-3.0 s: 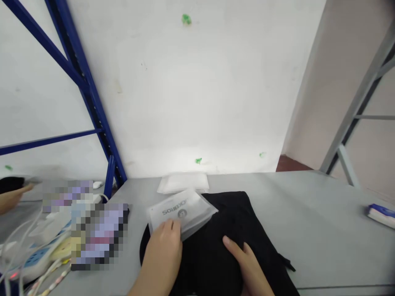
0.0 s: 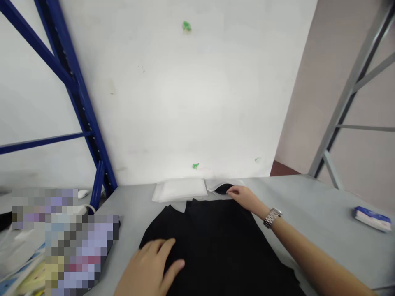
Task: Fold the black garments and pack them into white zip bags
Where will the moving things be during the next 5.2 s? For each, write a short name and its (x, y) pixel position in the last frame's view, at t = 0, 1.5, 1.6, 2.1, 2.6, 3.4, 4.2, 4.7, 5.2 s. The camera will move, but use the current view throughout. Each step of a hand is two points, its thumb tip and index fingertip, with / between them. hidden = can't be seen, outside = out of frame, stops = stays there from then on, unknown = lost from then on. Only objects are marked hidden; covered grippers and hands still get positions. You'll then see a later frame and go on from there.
black garment: (213, 247) (212, 232) (213, 232) (214, 231) (209, 233) (204, 240) (206, 238) (194, 225) (201, 251)
left hand: (178, 248)/(178, 234) (165, 217)/(165, 210) (165, 214)/(164, 209) (174, 204)/(167, 211) (175, 222)/(173, 220) (182, 214)/(183, 214) (196, 232)/(196, 221) (202, 218)/(198, 211) (193, 218)/(194, 214)
right hand: (227, 195)/(226, 194) (248, 218)/(246, 214) (250, 221)/(245, 214) (253, 225)/(247, 218) (247, 217)/(243, 205) (240, 234)/(243, 234) (216, 245)/(224, 237) (201, 279)/(189, 254) (210, 291)/(199, 261)

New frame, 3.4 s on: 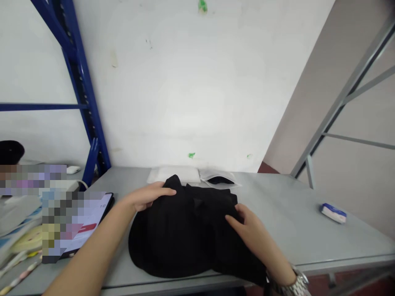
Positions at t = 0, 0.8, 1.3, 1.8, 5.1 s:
black garment: (194, 218) (197, 216) (189, 201) (194, 223) hidden
left hand: (178, 193)/(177, 194) (189, 209)/(189, 201) (197, 195)/(193, 191) (189, 195)/(188, 194) unknown
right hand: (228, 214)/(230, 214) (205, 222)/(212, 217) (193, 243)/(184, 223) (200, 252)/(191, 231) unknown

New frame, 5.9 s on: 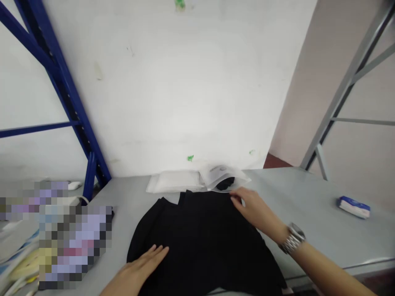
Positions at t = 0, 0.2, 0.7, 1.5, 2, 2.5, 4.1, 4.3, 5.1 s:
black garment: (204, 243) (197, 243) (199, 242) (208, 223) (216, 228) (198, 236) (188, 228) (187, 231) (213, 246)
left hand: outside/(166, 251) (146, 282)/(154, 272) (147, 238)/(147, 235) (177, 204)/(181, 200) (189, 213)/(194, 215) (141, 236)/(132, 245) unknown
right hand: (233, 197)/(228, 196) outside/(230, 262) (266, 280)/(258, 281) (239, 201)/(234, 198) (253, 213)/(250, 215) (244, 226)/(242, 208) (194, 233)/(194, 215) (200, 228)/(201, 211) (221, 233)/(216, 222)

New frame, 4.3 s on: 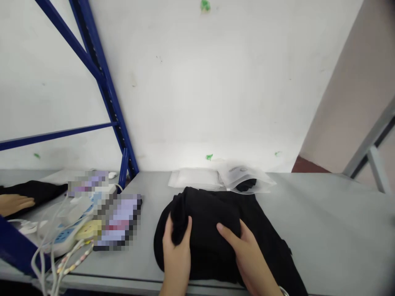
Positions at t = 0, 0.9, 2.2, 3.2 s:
black garment: (207, 224) (232, 243) (248, 245) (223, 253)
white zip bag: hidden (196, 177) (195, 220) (194, 214)
left hand: (187, 215)/(176, 205) (207, 201)/(202, 209) (168, 198)/(178, 205) (189, 234)/(192, 241)
right hand: (220, 222)/(220, 208) (242, 231)/(236, 220) (257, 229)/(242, 225) (227, 247)/(221, 245)

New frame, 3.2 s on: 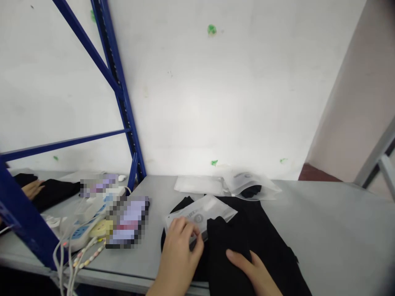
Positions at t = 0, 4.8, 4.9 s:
black garment: (228, 255) (242, 168) (242, 168)
white zip bag: (201, 215) (242, 167) (242, 167)
black garment: (259, 230) (259, 230) (244, 232)
right hand: (232, 249)/(227, 247) (285, 291)/(256, 250) outside/(263, 266)

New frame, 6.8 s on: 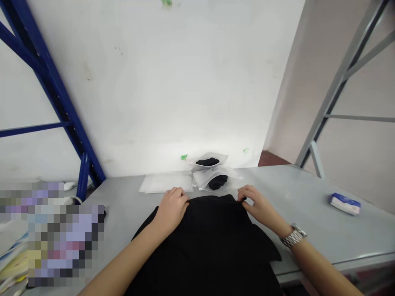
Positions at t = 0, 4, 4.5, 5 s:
black garment: (213, 230) (195, 241) (213, 249) (216, 253)
white zip bag: (167, 183) (167, 183) (167, 184) (183, 197)
left hand: (186, 203)/(189, 204) (186, 249)/(185, 233) (181, 196)/(179, 188) (165, 194)/(172, 198)
right hand: (245, 203)/(240, 205) (201, 248)/(204, 246) (218, 237)/(222, 245) (226, 234)/(224, 238)

